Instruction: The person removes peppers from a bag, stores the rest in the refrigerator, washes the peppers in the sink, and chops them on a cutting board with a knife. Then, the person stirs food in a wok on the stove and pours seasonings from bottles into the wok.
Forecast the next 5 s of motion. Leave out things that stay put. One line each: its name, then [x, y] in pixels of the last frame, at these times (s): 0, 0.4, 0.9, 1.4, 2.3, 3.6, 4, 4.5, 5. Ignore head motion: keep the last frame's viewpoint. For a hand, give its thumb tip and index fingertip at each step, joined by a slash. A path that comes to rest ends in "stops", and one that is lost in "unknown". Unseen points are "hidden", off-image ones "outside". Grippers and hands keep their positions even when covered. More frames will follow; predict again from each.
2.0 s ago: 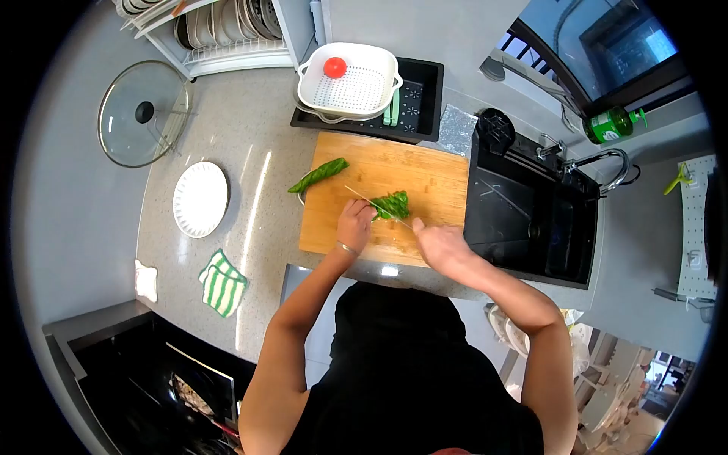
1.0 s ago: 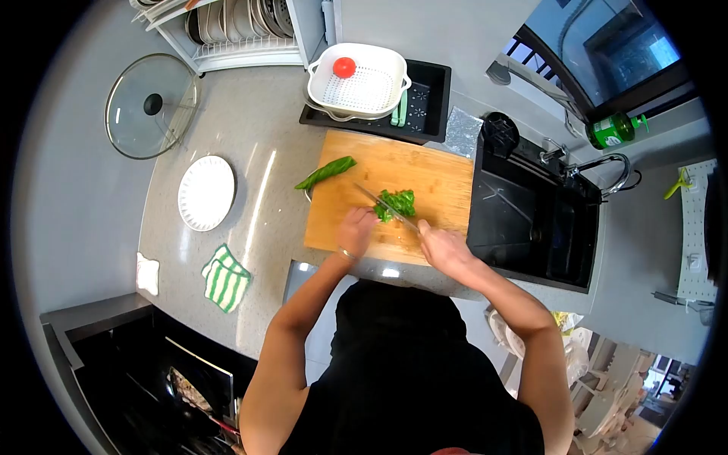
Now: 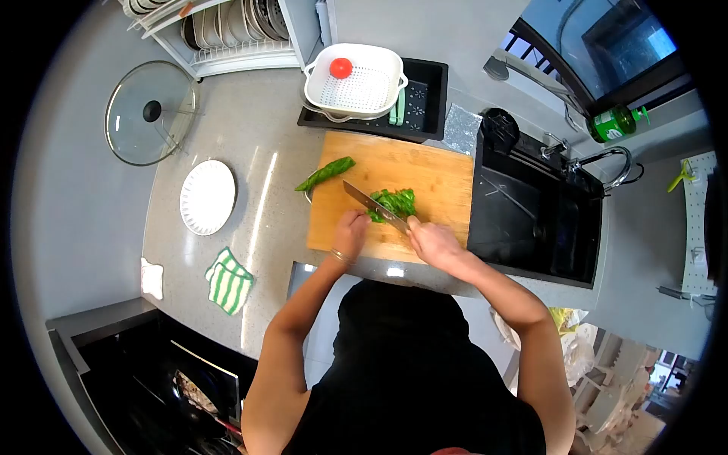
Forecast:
cleaver with black handle: [378, 207] [370, 212] [377, 213] [375, 233] [397, 220] [372, 219] [399, 215] [374, 211] [385, 218]
green pepper: [388, 208] [387, 207] [388, 207] [405, 197] stops
long green pepper: [326, 173] [326, 173] [326, 173] [329, 171] [374, 214] [368, 226] [380, 222] [378, 227] [369, 225]
left hand: [367, 222]/[367, 219] [366, 225]/[366, 222] [370, 225]/[371, 222] [327, 181]/[322, 170] [372, 215]/[372, 211] [364, 231]/[364, 218] [375, 230]/[371, 217] [374, 236]/[370, 225] [365, 238]/[365, 222]
right hand: [416, 235]/[414, 226] [405, 236]/[407, 231] [416, 238]/[415, 232] [411, 255]/[417, 251] [435, 254]/[434, 249] [408, 248]/[406, 241] [431, 245]/[435, 242] [410, 243]/[409, 234] [414, 240]/[410, 228]

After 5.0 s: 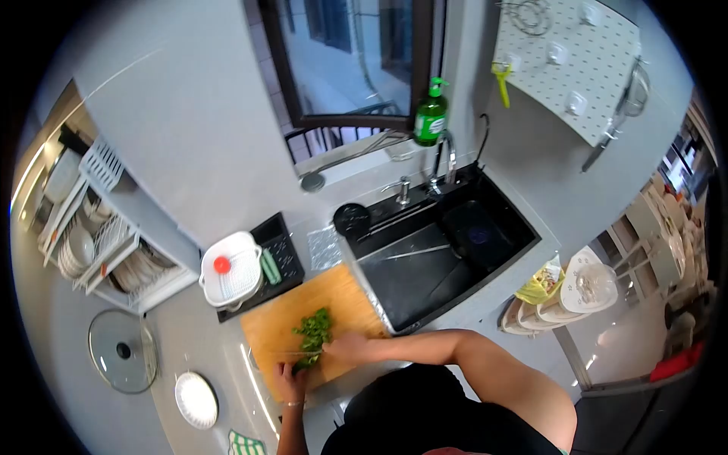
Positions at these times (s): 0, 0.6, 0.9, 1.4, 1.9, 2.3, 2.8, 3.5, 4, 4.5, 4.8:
long green pepper: [304, 363] [311, 363] [312, 360] [310, 362] [306, 366] [308, 357] [310, 361] [313, 362] [312, 364] [316, 362] [319, 362]
left hand: [303, 374]/[293, 363] [305, 372]/[300, 371] [301, 367]/[298, 367] [301, 370]/[297, 369] [300, 373]/[293, 369] [302, 365]/[297, 359] [304, 368]/[299, 366] [311, 370]/[305, 367] [309, 373]/[303, 369] [312, 373]/[306, 368] [313, 376]/[309, 372]
right hand: [335, 353]/[328, 347] [337, 350]/[336, 346] [341, 347]/[342, 345] [343, 346]/[341, 344] [336, 350]/[333, 345] [342, 347]/[336, 343] [344, 348]/[341, 344] [339, 351]/[342, 345] [331, 354]/[332, 349] [350, 352]/[345, 348] [348, 352]/[346, 349]

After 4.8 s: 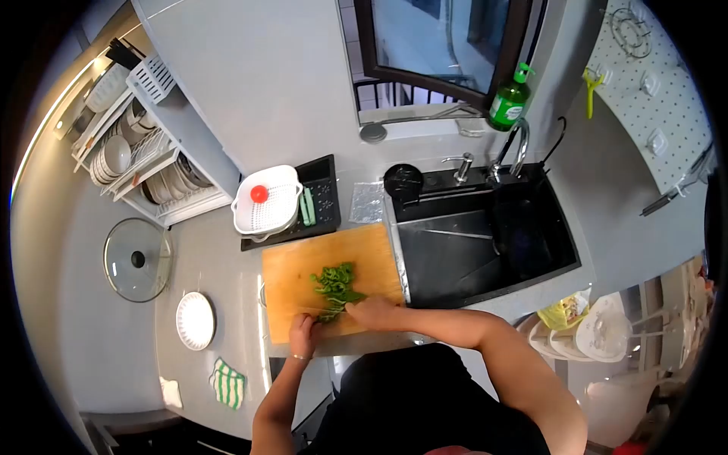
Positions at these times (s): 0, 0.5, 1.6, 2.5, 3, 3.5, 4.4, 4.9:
cleaver with black handle: [328, 308] [329, 296] [332, 314] [333, 321] [324, 308] [343, 274] [316, 292] [316, 292]
left hand: [316, 328]/[314, 323] [320, 319]/[318, 317] [320, 328]/[318, 322] [320, 340]/[323, 332] [326, 328]/[324, 323] [327, 310]/[324, 308] [407, 296]/[406, 294] [483, 211]/[487, 214]
right hand: [358, 315]/[358, 311] [357, 309]/[363, 306] [357, 319]/[363, 314] [358, 324]/[363, 319] [351, 316]/[357, 312] [369, 283]/[367, 280] [474, 210]/[472, 204] [498, 198]/[495, 192]

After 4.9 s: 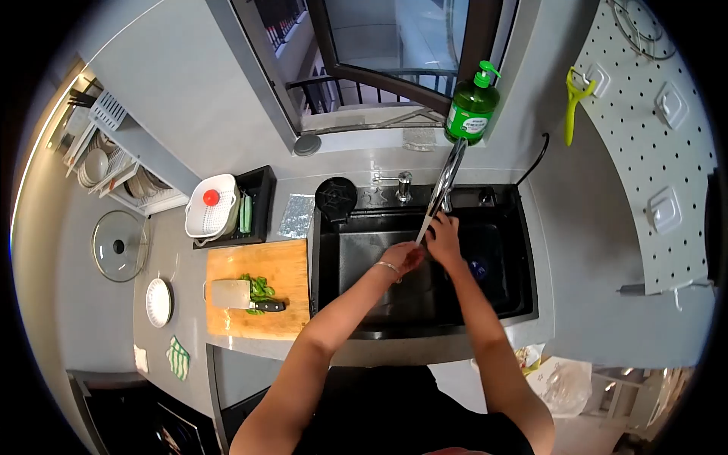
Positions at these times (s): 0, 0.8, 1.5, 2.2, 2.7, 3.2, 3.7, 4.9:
green and white striped cloth: [177, 358] [177, 358] [176, 353] [304, 301] [409, 265] [406, 252] [406, 256] [406, 271]
left hand: [413, 242]/[418, 245] [362, 270]/[359, 255] [184, 358]/[181, 359] [274, 295]/[276, 295] [403, 262]/[406, 243] [404, 250]/[399, 232] [387, 254]/[397, 261] [416, 273]/[416, 275]
right hand: [430, 230]/[428, 223] [405, 249]/[403, 251] [393, 246]/[394, 244] [403, 255]/[400, 250] [419, 248]/[415, 240] [414, 244]/[412, 237] [410, 254]/[412, 246] [394, 260]/[390, 252]

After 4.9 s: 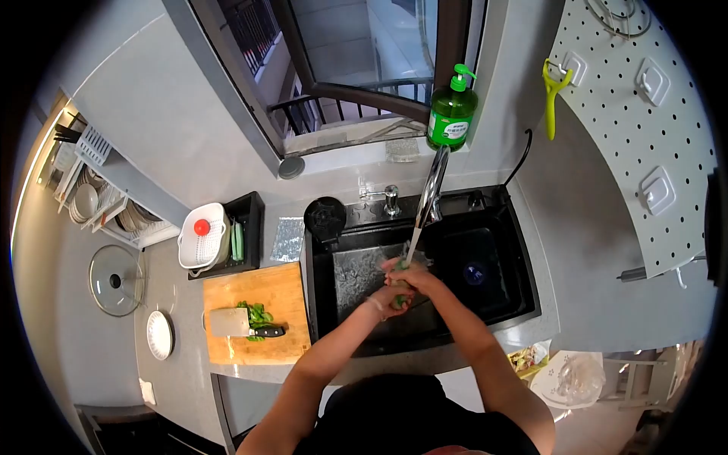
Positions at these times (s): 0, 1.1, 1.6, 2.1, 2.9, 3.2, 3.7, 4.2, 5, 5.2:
green and white striped cloth: [402, 284] [393, 278] [392, 288] [368, 299] [364, 316] [373, 318] [377, 321] [373, 309] [281, 368] [259, 403]
left hand: [412, 286]/[413, 287] [395, 287]/[395, 291] [387, 309]/[385, 307] [369, 325]/[356, 314] [360, 334]/[361, 326] [362, 329]/[360, 318] [377, 334]/[374, 317] [347, 311]/[356, 311] [251, 408]/[269, 383] outside/[244, 438]
right hand: [389, 275]/[384, 267] [370, 271]/[360, 255] [392, 268]/[384, 279] [377, 294]/[372, 299] [372, 321]/[372, 303] [358, 326]/[366, 302] [358, 319]/[365, 298] [373, 303]/[359, 304] [279, 393]/[273, 383] [243, 419]/[241, 417]

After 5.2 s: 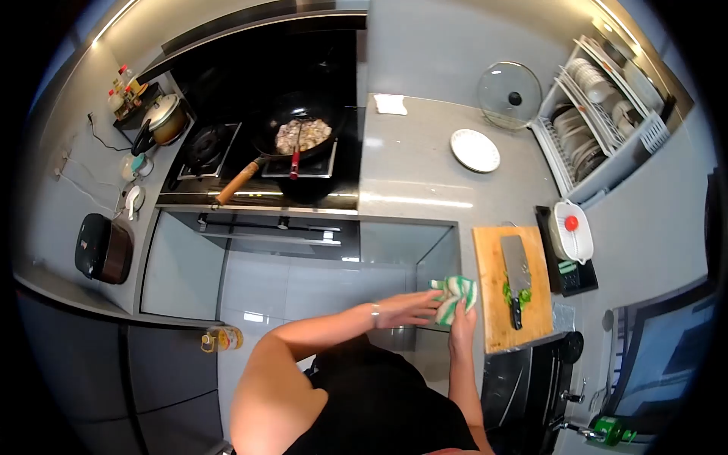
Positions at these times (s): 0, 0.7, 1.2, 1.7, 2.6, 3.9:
green and white striped cloth: [454, 298] [370, 168] [415, 164] [426, 172] stops
metal ladle with red handle: [297, 150] [297, 150] [297, 150] [297, 150] [297, 147] [306, 112]
left hand: [430, 293]/[442, 298] [274, 288]/[278, 285] [289, 250]/[292, 250] [253, 227]/[260, 227] [246, 187]/[256, 189] [248, 188]/[260, 192]
right hand: [464, 299]/[459, 291] [353, 176]/[360, 160] [398, 169]/[406, 155] [359, 154]/[365, 138] [308, 166]/[304, 150] [305, 108]/[309, 110]

